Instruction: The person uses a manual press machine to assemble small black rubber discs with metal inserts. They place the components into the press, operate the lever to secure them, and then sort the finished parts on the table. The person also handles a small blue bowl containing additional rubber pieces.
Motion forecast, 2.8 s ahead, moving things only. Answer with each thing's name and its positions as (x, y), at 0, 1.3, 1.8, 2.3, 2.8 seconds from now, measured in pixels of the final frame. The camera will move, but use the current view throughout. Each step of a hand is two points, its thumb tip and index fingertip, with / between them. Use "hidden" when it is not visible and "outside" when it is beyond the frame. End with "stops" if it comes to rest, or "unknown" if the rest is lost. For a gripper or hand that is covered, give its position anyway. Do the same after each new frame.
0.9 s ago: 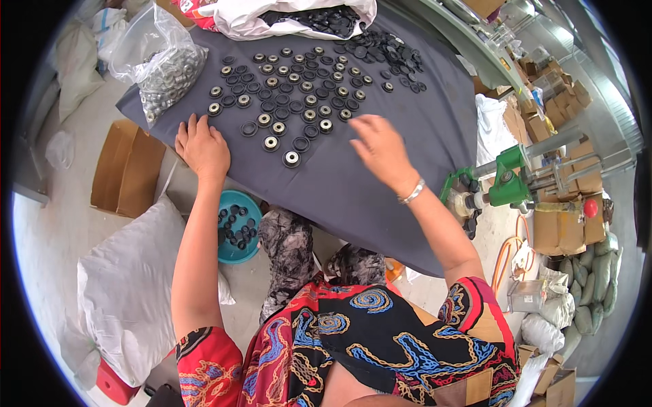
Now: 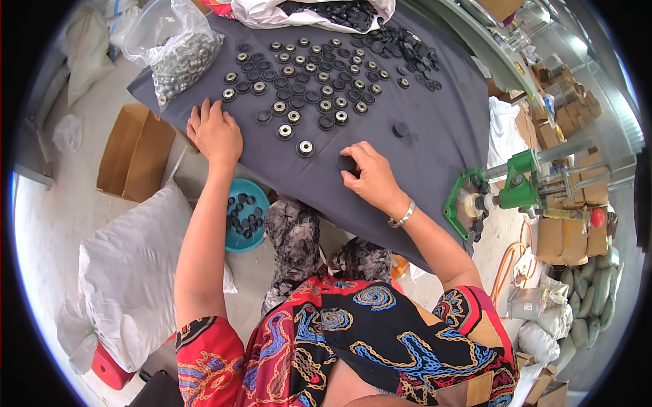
black rubber cap: (347, 164) (328, 169) stops
black rubber cap: (326, 122) (335, 139) (363, 158) (344, 117) (344, 119)
right hand: (346, 173)/(345, 156) (336, 148)/(336, 139) (357, 160)/(357, 147) (342, 126)/(342, 110) (341, 126)/(348, 118)

